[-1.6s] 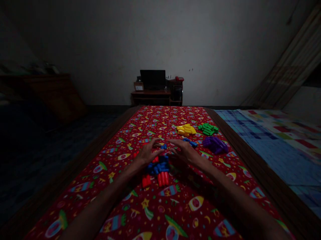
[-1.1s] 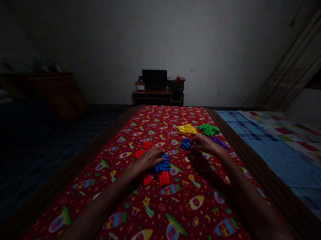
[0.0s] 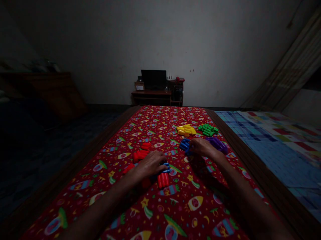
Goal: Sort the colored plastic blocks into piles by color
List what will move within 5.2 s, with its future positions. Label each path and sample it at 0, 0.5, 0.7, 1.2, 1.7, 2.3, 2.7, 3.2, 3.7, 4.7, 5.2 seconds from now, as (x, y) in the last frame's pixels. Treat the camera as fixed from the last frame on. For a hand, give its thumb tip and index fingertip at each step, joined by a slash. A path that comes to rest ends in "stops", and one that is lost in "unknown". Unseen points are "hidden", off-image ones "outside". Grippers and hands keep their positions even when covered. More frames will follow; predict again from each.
blue plastic block: (166, 167) (168, 155) (178, 144) (193, 143) hidden hidden hidden hidden hidden hidden hidden
blue plastic block: (156, 170) (156, 170) (156, 170) (159, 170) (169, 153) (191, 143) (189, 143) hidden hidden hidden hidden
blue plastic block: (151, 170) (151, 170) (151, 170) (151, 170) (151, 170) (155, 167) (158, 160) (176, 149) (187, 144) hidden hidden
red plastic block: (164, 180) (164, 180) (164, 180) (164, 180) (164, 180) (164, 180) (164, 180) (164, 180) (164, 180) (151, 175) (161, 172)
red plastic block: (146, 183) (146, 183) (146, 183) (146, 183) (146, 183) (146, 183) (146, 183) (146, 183) (146, 183) (143, 175) (150, 178)
red plastic block: (146, 146) (146, 146) (146, 146) (146, 146) (146, 146) (146, 146) (146, 146) (147, 146) (147, 146) (154, 150) (159, 150)
red plastic block: (155, 158) (155, 158) (155, 158) (155, 158) (155, 158) (155, 158) (155, 158) (155, 158) (155, 158) (151, 160) (152, 164)
red plastic block: (139, 155) (139, 155) (139, 155) (139, 155) (139, 155) (139, 155) (140, 155) (141, 155) (142, 155) (146, 156) hidden
left hand: (167, 167)/(166, 164) (169, 155)/(166, 154) (163, 156)/(164, 153) (157, 173)/(161, 171) (168, 152)/(169, 148) (150, 172)/(157, 167) (157, 160)/(161, 159) (163, 146)/(163, 143) (145, 143)/(146, 141) (148, 182)/(151, 157) (158, 155)/(159, 147)
right hand: (193, 150)/(191, 148) (169, 159)/(169, 160) (181, 145)/(180, 147) (197, 144)/(194, 144) (170, 156)/(167, 155) (194, 144)/(188, 140) (185, 142)/(184, 146) (178, 148)/(180, 152) (187, 144)/(188, 141) (153, 169)/(151, 155) (161, 166)/(158, 160)

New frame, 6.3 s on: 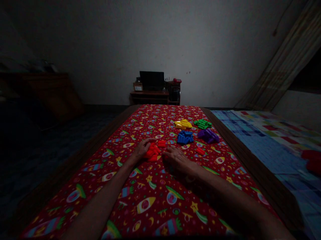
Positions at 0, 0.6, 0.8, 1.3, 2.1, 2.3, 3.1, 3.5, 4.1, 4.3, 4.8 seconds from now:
red plastic block: (161, 144) (161, 144) (161, 144) (163, 147) (194, 150) (202, 150) (202, 150) hidden hidden hidden hidden
red plastic block: (155, 150) (155, 150) (155, 150) (155, 150) (157, 150) (162, 152) (207, 154) (204, 154) hidden hidden hidden
red plastic block: hidden hidden hidden hidden hidden hidden (159, 151) (160, 152) (180, 148) (194, 144) hidden
left hand: (151, 144)/(156, 142) (152, 144)/(155, 143) (150, 145)/(156, 143) (149, 146)/(156, 142) (155, 150)/(156, 143) (159, 148)/(159, 142) (162, 147)/(159, 145) (163, 148)/(161, 146) (163, 150)/(164, 148) (156, 151)/(156, 148) (158, 154)/(159, 149)
right hand: (169, 161)/(162, 155) (201, 148)/(199, 148) (194, 144)/(192, 146) (166, 151)/(160, 145) (193, 157)/(188, 152) (177, 159)/(172, 151) (208, 150)/(205, 146) (210, 148)/(206, 147) (180, 148)/(178, 149) (194, 140)/(194, 142) (188, 142)/(188, 144)

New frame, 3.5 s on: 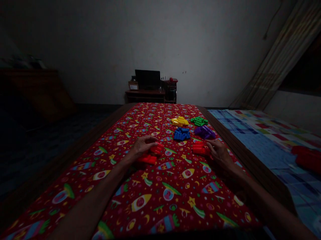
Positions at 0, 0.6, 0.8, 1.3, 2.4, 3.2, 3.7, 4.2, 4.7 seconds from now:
red plastic block: (150, 161) (150, 161) (150, 161) (150, 161) (150, 161) (150, 161) (150, 161) (148, 166) (147, 171)
red plastic block: (156, 149) (176, 144) (191, 140) hidden hidden hidden hidden hidden hidden
red plastic block: hidden hidden (153, 152) (154, 149) (202, 149) hidden hidden hidden hidden
red plastic block: hidden hidden (141, 158) hidden (141, 157) (179, 156) (201, 146) hidden hidden
red plastic block: hidden (153, 160) (153, 160) (153, 160) (153, 160) (155, 159) (157, 158) (170, 155) hidden
left hand: (159, 144)/(157, 142) (159, 146)/(160, 145) (151, 147)/(152, 145) (153, 151)/(155, 146) (136, 157)/(140, 152) (177, 159)/(178, 154) (159, 160)/(159, 158) (173, 157)/(173, 150) (150, 164)/(152, 157)
right hand: (207, 143)/(203, 143) (176, 144)/(174, 145) (190, 136)/(190, 138) (185, 137)/(184, 140) (204, 147)/(203, 145) (181, 162)/(176, 156) (205, 140)/(203, 148) (188, 157)/(184, 149) (190, 156)/(193, 157)

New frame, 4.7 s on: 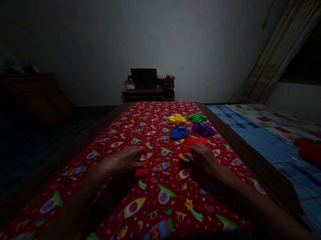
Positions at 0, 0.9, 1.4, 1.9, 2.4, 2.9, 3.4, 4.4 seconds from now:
red plastic block: (141, 173) (174, 163) (198, 146) (203, 145) (201, 144) hidden hidden hidden
left hand: (145, 165)/(147, 158) (174, 171)/(177, 158) (165, 155)/(168, 151) (164, 155)/(167, 150) (131, 141)/(132, 136) stops
right hand: (187, 155)/(190, 156) (178, 168)/(171, 159) (201, 143)/(195, 141) (211, 140)/(203, 135) (220, 141)/(217, 144) stops

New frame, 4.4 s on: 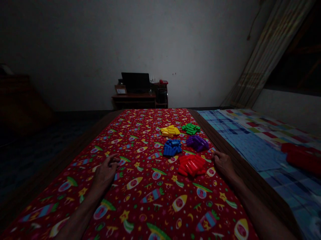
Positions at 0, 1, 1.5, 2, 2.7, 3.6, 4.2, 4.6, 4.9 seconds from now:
bunch of yellow blocks: (170, 131) (170, 131) (170, 131) (158, 129) (149, 131) (143, 134) (127, 137) (126, 138) (119, 137)
bunch of green blocks: (191, 129) (191, 129) (189, 130) (173, 131) (159, 140) (152, 143) (129, 149) (133, 157) (128, 163)
bunch of purple blocks: (197, 143) (173, 140) (168, 143) (156, 136) (137, 139) (132, 149) (107, 149) (111, 156) (97, 153)
left hand: (116, 163)/(118, 157) (188, 162)/(189, 159) (157, 143)/(159, 138) (176, 147)/(173, 144) (139, 148)/(138, 143) (164, 155)/(164, 149) (123, 162)/(127, 155) (121, 192)/(114, 167) (122, 174)/(113, 155)
right hand: (216, 159)/(213, 161) (174, 130)/(168, 137) (195, 118)/(192, 123) (173, 120)/(169, 126) (181, 127)/(184, 133) (142, 126)/(142, 128) (140, 129)/(139, 133) (138, 142)/(136, 145) (113, 148)/(110, 147)

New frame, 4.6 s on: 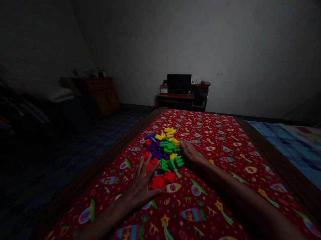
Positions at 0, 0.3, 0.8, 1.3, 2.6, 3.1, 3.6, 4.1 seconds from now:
bunch of yellow blocks: (170, 136) (166, 135) (162, 138) (163, 143) (168, 143) (171, 148) (164, 147) (165, 147)
bunch of green blocks: (171, 155) (167, 160) (168, 161) (171, 167) (168, 167) (169, 171) (166, 178) (165, 171)
bunch of purple blocks: (156, 150) (148, 145) (151, 146) (156, 155) (152, 145) stops
left hand: (160, 187)/(158, 162) (163, 170)/(159, 150) (146, 134)/(145, 132) (159, 128)/(164, 127) unknown
right hand: (180, 143)/(177, 146) (161, 144)/(157, 141) (164, 128)/(164, 134) (168, 132)/(161, 129) (176, 139)/(176, 135) (181, 133)/(175, 134) (168, 156)/(162, 148) (172, 200)/(169, 167)

